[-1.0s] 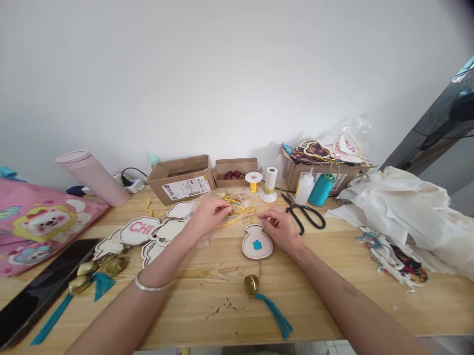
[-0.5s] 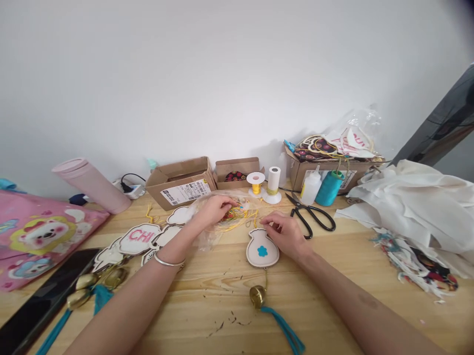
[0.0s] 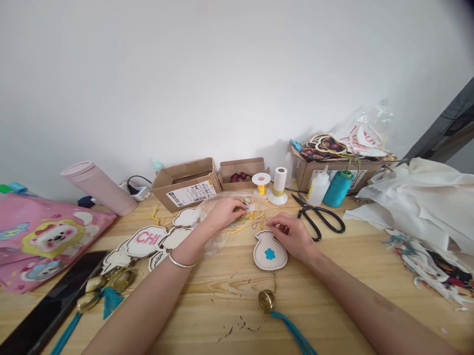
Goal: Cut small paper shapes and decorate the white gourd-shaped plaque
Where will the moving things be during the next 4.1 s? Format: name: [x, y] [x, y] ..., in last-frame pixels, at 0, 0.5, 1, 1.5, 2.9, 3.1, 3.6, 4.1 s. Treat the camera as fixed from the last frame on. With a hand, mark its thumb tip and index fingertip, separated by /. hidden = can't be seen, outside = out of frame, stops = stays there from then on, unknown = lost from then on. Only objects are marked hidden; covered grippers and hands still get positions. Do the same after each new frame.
small pink paper flower: hidden hidden hidden hidden hidden [242, 208] [252, 218] [263, 229]
left hand: [246, 211]/[248, 213] [248, 206]/[247, 211] [251, 213]/[250, 213] [247, 208]/[242, 208] [244, 204]/[244, 210] [244, 205]/[244, 207] [243, 203]/[243, 201] [266, 235]/[267, 236]

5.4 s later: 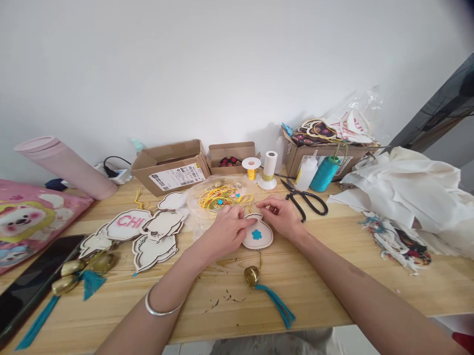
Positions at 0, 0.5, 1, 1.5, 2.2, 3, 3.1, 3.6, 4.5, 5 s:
left hand: [249, 225]/[258, 225] [255, 228]/[257, 209] [240, 210]/[244, 209] [235, 196]/[234, 200] [256, 238]/[256, 242] [250, 252]/[259, 243] [247, 256]/[259, 243] [248, 259]/[262, 244] [215, 202]/[218, 202] [220, 200]/[219, 203]

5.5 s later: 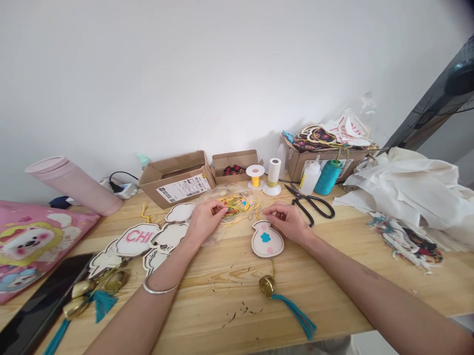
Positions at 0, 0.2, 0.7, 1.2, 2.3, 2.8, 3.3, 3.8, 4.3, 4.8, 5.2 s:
small pink paper flower: hidden hidden hidden hidden hidden [259, 219] [274, 235] hidden hidden hidden [274, 239]
small pink paper flower: hidden hidden hidden hidden hidden [253, 221] [252, 226] [257, 233] [253, 236] [258, 240] [257, 242]
left hand: [227, 208]/[226, 211] [227, 208]/[228, 211] [226, 211]/[231, 211] [224, 211]/[229, 210] [223, 205]/[228, 196] [257, 220]/[257, 221] [253, 227]/[252, 226] [259, 234]/[255, 235] [258, 237]/[252, 239] [249, 226]/[244, 229] [249, 231]/[251, 233]
right hand: [270, 215]/[264, 216] [267, 213]/[261, 212] [241, 201]/[246, 203] [245, 200]/[247, 202] [236, 200]/[238, 203] [259, 219]/[256, 224] [279, 238]/[280, 240] [263, 237]/[261, 235] [256, 235]/[257, 238] [263, 237]/[262, 240] [271, 228]/[267, 228]

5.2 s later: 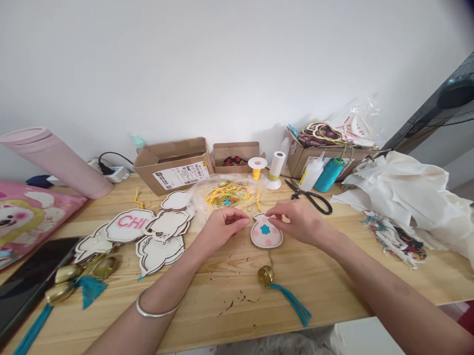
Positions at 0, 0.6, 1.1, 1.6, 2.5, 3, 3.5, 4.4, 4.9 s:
crumpled white cloth: [411, 194] [411, 194] [411, 194] [411, 194] [411, 194] [411, 194] [425, 199] [397, 193] [397, 193]
left hand: [250, 221]/[251, 224] [239, 242]/[259, 233] [240, 242]/[260, 232] [225, 202]/[224, 201] [220, 198]/[224, 195] unknown
right hand: [271, 221]/[267, 221] [283, 242]/[276, 231] [284, 243]/[276, 232] [286, 237]/[276, 231] [265, 227]/[263, 226] [285, 205]/[281, 205] [473, 229]/outside outside/[461, 176] [447, 198]/[449, 197]

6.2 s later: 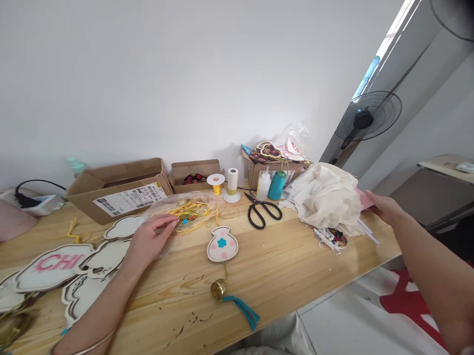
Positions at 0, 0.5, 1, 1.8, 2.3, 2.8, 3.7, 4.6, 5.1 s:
pink and blue paper sheets: [364, 199] [360, 189] [355, 179] hidden hidden outside outside outside outside

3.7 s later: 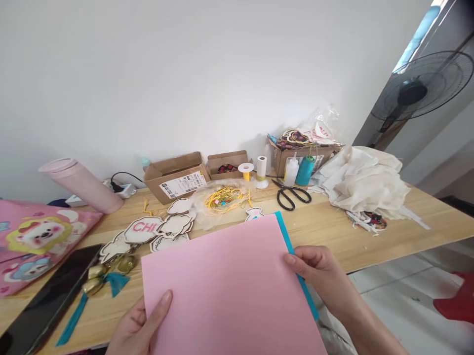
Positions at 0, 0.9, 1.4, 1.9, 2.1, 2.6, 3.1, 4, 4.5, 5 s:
pink and blue paper sheets: [228, 294] [216, 286] [221, 289] [218, 295] [213, 293] [211, 290] [208, 291] [208, 270] [203, 273] [190, 267]
left hand: [173, 295]/[176, 281] [163, 284]/[159, 267] [161, 285]/[162, 260] [162, 281]/[161, 268] [161, 281]/[158, 269] [161, 278]/[158, 270] [215, 213]/[214, 199] [218, 206]/[216, 210] [210, 207]/[207, 210] [179, 204]/[177, 204]
right hand: [282, 254]/[295, 279] [272, 274]/[266, 260] [272, 272]/[263, 254] [269, 271]/[260, 269] [264, 270]/[258, 273] [263, 267]/[262, 280] [255, 264]/[255, 280] [246, 254]/[239, 260] [254, 274]/[241, 260] [261, 273]/[253, 275]

